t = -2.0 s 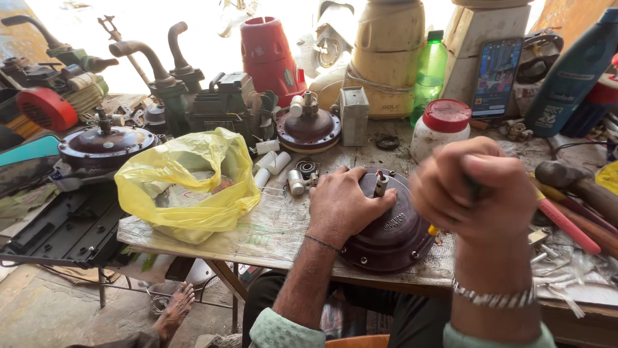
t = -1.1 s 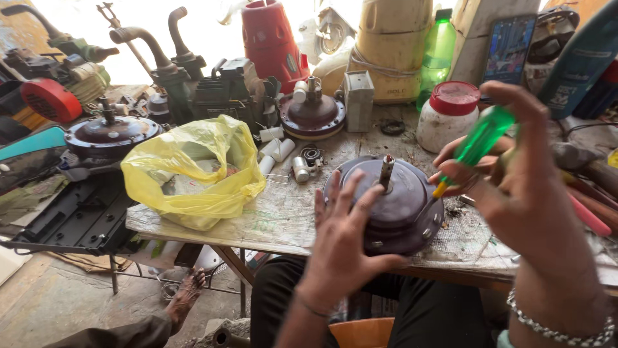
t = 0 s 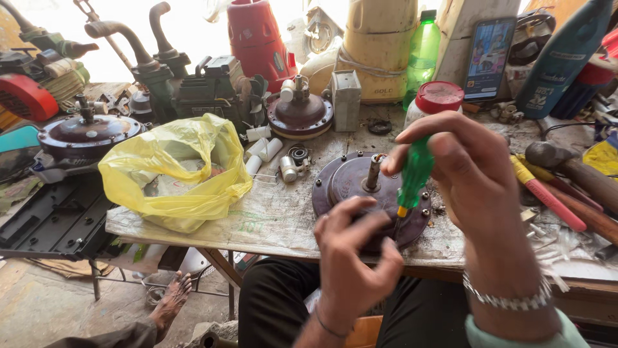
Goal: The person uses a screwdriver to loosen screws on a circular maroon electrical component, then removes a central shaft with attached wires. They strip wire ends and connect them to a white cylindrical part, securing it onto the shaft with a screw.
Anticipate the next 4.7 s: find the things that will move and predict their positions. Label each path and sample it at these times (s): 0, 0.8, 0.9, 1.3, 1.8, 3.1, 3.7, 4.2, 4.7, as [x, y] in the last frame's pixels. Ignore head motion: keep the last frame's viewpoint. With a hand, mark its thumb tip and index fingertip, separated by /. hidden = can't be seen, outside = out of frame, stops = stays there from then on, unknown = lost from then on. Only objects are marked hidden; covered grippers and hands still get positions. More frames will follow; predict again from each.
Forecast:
round maroon fan motor: [371, 201] [366, 202] [368, 202] [357, 199] [369, 196] [350, 182] [339, 191] [330, 199] [336, 200]
green-handled screwdriver: [411, 188] [370, 184] [368, 184] [411, 172] [459, 174] [420, 201] stops
heavy hammer with dark wooden handle: [574, 170] [574, 170] [574, 170] [574, 170] [574, 170] [474, 189] outside [458, 204] [588, 160]
left hand: [394, 241]/[384, 218] [384, 176]/[347, 149] [384, 176]/[347, 151] [377, 170]/[352, 139] [394, 170]/[361, 157] [352, 169]/[400, 154] [339, 176]/[401, 170] [326, 188]/[377, 175] [302, 179]/[299, 144]
right hand: [442, 147]/[409, 147] [434, 129]/[438, 168] [432, 130]/[442, 167] [422, 140]/[427, 128] [490, 178]/[500, 164] [488, 228]/[481, 195] [538, 221]/[538, 187] [475, 248]/[468, 211] [597, 182]/outside

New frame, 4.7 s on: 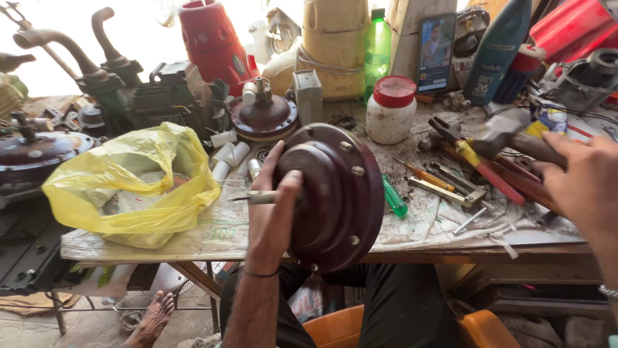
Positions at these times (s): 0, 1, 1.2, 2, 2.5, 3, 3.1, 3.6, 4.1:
round maroon fan motor: [324, 197] [343, 216] [341, 217] [338, 221] [337, 228] [335, 227] [335, 227] [335, 224] [344, 221]
green-handled screwdriver: [388, 190] [388, 195] [387, 192] [423, 178] [438, 172] stops
heavy hammer with dark wooden handle: [526, 145] [530, 159] stops
left hand: [293, 181]/[284, 149] [348, 182]/[335, 173] [355, 186]/[327, 149] [340, 186]/[339, 167] [338, 188]/[334, 169] [333, 175]/[338, 174] [335, 174]/[340, 175] [337, 171]/[341, 175] [347, 175]/[351, 175]
right hand: [535, 162]/[550, 138] [422, 220]/[394, 211] [423, 214]/[393, 205] [399, 197]/[404, 176] [332, 173]/[324, 161] [350, 188]/[344, 177] [348, 185]/[341, 181] [347, 179]/[352, 172] [362, 183]/[361, 173]

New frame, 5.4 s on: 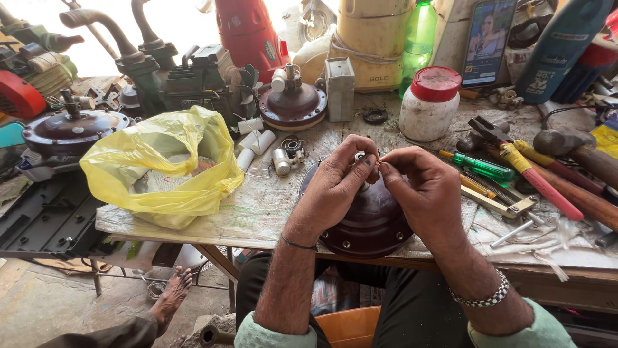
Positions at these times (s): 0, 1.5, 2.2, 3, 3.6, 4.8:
round maroon fan motor: [361, 207] [330, 161] [342, 168] [351, 184] [354, 204] [346, 199]
left hand: [373, 162]/[377, 158] [338, 141]/[340, 133] [362, 145]/[355, 133] [360, 88]/[366, 89] [376, 148]/[378, 136] [360, 112]/[367, 109]
right hand: [384, 168]/[382, 162] [355, 167]/[357, 154] [377, 144]/[375, 134] [390, 140]/[403, 131] [390, 146]/[394, 131] [387, 138]/[387, 153]

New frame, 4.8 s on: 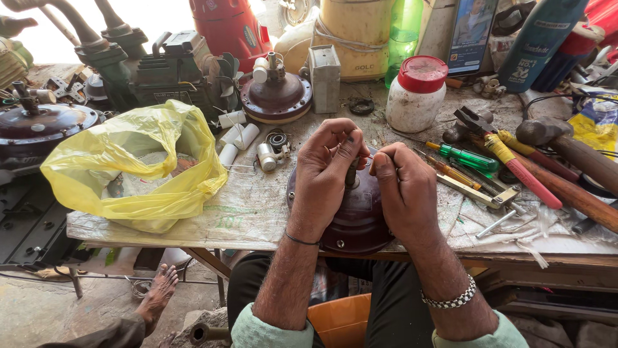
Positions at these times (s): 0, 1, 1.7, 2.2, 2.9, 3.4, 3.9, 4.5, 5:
round maroon fan motor: [348, 201] [351, 197] [351, 200] [351, 200] [366, 201] [361, 199] stops
small orange-handled screwdriver: [450, 172] [450, 172] [450, 172] [450, 172] [441, 168] [407, 203] [393, 195] [384, 193] [390, 190]
left hand: [357, 137]/[362, 134] [358, 130]/[359, 124] [362, 141]/[359, 129] [339, 136]/[344, 144] [366, 158]/[364, 142] [360, 160]/[358, 146] [363, 160]/[357, 145] [366, 159]/[363, 146] [362, 156]/[364, 146]
right hand: [377, 155]/[377, 165] [379, 157]/[383, 153] [386, 155]/[384, 150] [388, 153]/[384, 148] [448, 175]/[460, 166] [405, 213]/[406, 191] [384, 200]/[387, 180] [383, 204]/[385, 182] [389, 202]/[386, 180]

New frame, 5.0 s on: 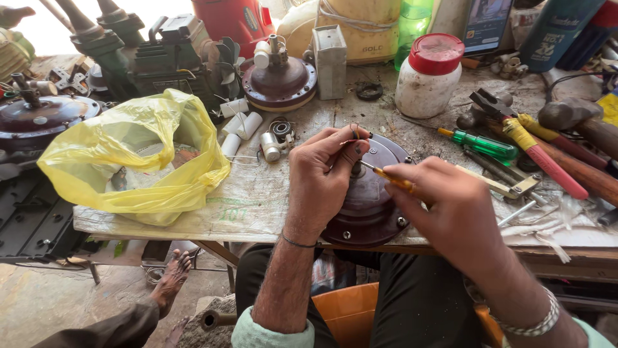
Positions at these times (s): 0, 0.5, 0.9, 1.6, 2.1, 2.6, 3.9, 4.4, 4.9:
small orange-handled screwdriver: [396, 180] [400, 180] [412, 162] [386, 178] [388, 204] [394, 188] [391, 194] [389, 193] [395, 197]
left hand: [366, 146]/[367, 135] [364, 147]/[367, 135] [363, 146]/[365, 135] [356, 184]/[362, 138] [367, 213]/[362, 142] [353, 153]/[357, 137] [370, 156]/[367, 148] stops
right hand: [393, 193]/[390, 170] [395, 193]/[390, 170] [394, 169]/[377, 158] [380, 187]/[366, 175] [389, 209]/[369, 200] [390, 195]/[388, 175] [390, 193]/[386, 181] [388, 191]/[384, 179] [393, 180]/[377, 193]

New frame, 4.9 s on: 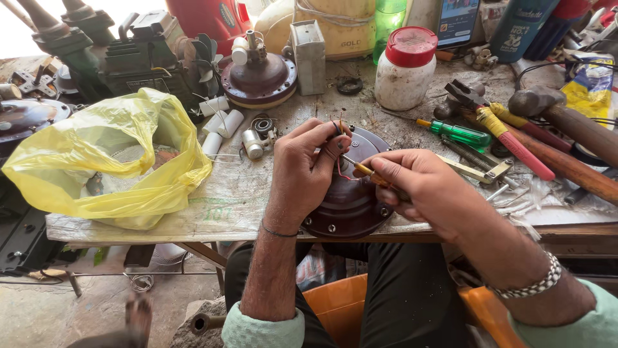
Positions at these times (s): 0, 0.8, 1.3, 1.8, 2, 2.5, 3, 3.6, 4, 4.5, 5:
small orange-handled screwdriver: [377, 178] [381, 179] [376, 177] [372, 173] [372, 166] [364, 164] [371, 170] [379, 179] [357, 170] [352, 173] [372, 181]
left hand: [349, 136]/[348, 128] [349, 139]/[346, 130] [348, 138]/[344, 132] [347, 140]/[346, 133] [344, 139]/[346, 132] [340, 168]/[348, 131] [346, 176]/[351, 130] [341, 145]/[338, 131] [347, 142]/[341, 131] [345, 143]/[344, 134] [342, 144]/[341, 140]
right hand: [374, 162]/[360, 176] [374, 185]/[375, 172] [370, 181]/[368, 169] [373, 165]/[365, 183] [369, 171]/[361, 155] [362, 174]/[350, 160] [372, 196]/[357, 189] [373, 189]/[364, 163] [366, 190]/[363, 162] [369, 194]/[358, 160] [373, 196]/[366, 168]

